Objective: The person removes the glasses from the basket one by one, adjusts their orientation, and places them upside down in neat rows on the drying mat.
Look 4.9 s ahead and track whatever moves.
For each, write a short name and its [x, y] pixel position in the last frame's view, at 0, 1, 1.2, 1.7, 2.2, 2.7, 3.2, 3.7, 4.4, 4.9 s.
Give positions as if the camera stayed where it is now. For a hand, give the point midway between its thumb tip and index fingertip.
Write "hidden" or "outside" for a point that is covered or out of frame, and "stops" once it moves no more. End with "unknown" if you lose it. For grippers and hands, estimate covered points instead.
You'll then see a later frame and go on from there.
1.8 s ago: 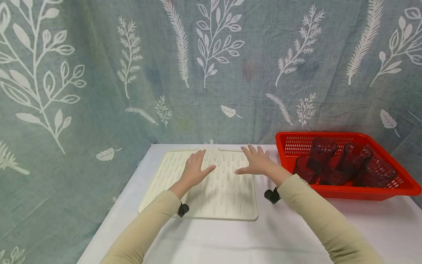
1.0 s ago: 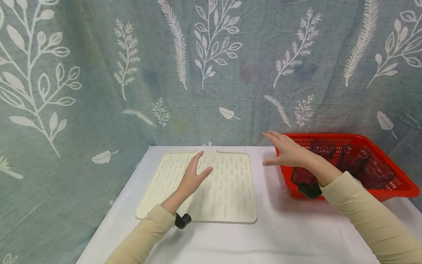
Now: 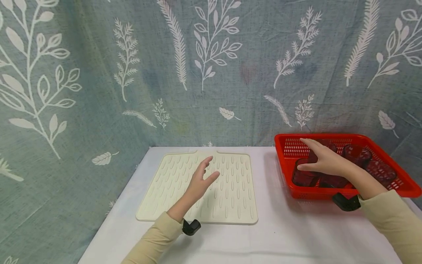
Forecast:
translucent blue-gray drinking glass: [305, 174] [305, 174] [305, 174] [305, 174] [304, 172] [304, 170] [308, 161] [305, 149] [279, 154] [264, 165]
left hand: [207, 164] [226, 182] [223, 184] [217, 185] [214, 185] unknown
right hand: [290, 153] [291, 165] [290, 166] [291, 169] [292, 171] [292, 165] [298, 152] [296, 136] [274, 142] [261, 152]

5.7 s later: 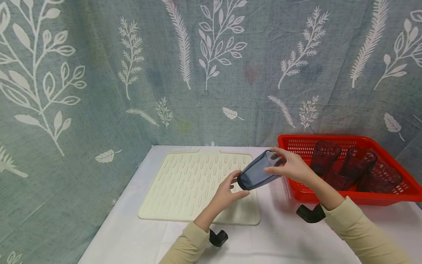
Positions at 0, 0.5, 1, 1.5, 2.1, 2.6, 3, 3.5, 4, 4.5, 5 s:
translucent blue-gray drinking glass: [260, 170] [257, 170] [253, 170] [251, 169] [246, 169] [243, 168] [241, 168] [237, 168] [231, 166] [225, 165] [216, 164]
left hand: [237, 180] [234, 178] [231, 176] [229, 174] [227, 170] [223, 167] [219, 163] [212, 156] [207, 154] [202, 154] [196, 153]
right hand: [259, 159] [259, 159] [255, 158] [255, 159] [252, 161] [250, 164] [248, 167] [246, 171] [247, 172] [250, 171] [256, 169]

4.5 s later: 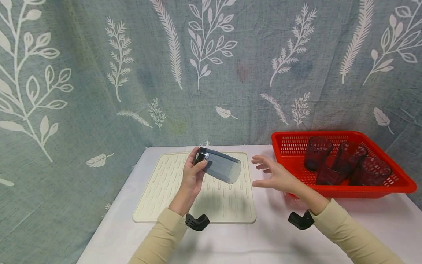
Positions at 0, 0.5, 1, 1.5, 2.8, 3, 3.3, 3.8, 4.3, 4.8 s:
translucent blue-gray drinking glass: [219, 165] [210, 164] [200, 164] [189, 162] [171, 158] [168, 155] [166, 154] [166, 154] [168, 155] [169, 155]
left hand: [195, 154] [190, 153] [183, 150] [174, 150] [159, 144] stops
right hand: [243, 170] [249, 168] [257, 164] [268, 162] [296, 161] [300, 160] [305, 160] [311, 161] [315, 162] [318, 161]

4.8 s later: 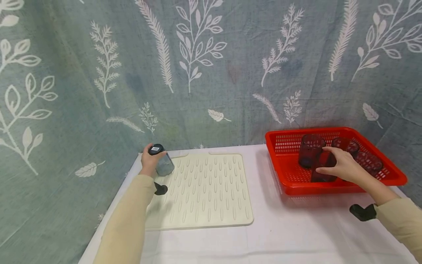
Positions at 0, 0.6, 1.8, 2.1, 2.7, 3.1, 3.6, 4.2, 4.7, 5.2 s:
translucent blue-gray drinking glass: [324, 168] [324, 168] [326, 167] [325, 164] [326, 158] [322, 153] [310, 148] [288, 151] [272, 158] [261, 164]
left hand: [150, 147] [149, 148] [142, 156] [142, 159] [151, 161] [160, 161] [174, 164] [186, 166] [194, 170] [212, 172]
right hand: [311, 159] [313, 159] [318, 161] [318, 155] [323, 145] [319, 139] [307, 135] [287, 138] [273, 144] [263, 151]

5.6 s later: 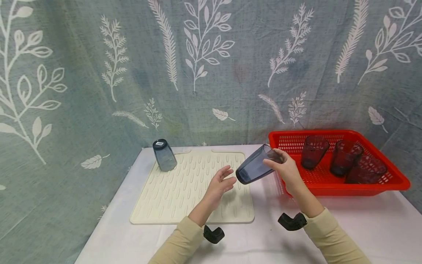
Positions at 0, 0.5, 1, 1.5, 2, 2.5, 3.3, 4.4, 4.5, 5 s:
translucent blue-gray drinking glass: [257, 164] [254, 167] [248, 167] [243, 165] [239, 164] [238, 167] [235, 166] [208, 158] [205, 156] [198, 155]
left hand: [224, 171] [228, 172] [228, 171] [223, 167] [216, 161] [215, 159] [212, 151] [195, 142] [194, 141] [188, 140]
right hand: [261, 154] [258, 156] [255, 157] [252, 157] [247, 164] [245, 170] [244, 173] [263, 161] [267, 159] [279, 151]

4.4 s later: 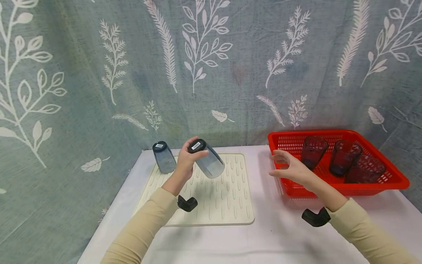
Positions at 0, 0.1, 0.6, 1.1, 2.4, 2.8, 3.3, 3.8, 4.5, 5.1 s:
translucent blue-gray drinking glass: [207, 159] [205, 157] [198, 156] [195, 154] [198, 157] stops
left hand: [194, 144] [194, 143] [188, 142] [185, 140] [190, 144] stops
right hand: [262, 161] [266, 159] [278, 151] [289, 145] [309, 138] [309, 136] [308, 137] [308, 137] [306, 141] [304, 143]

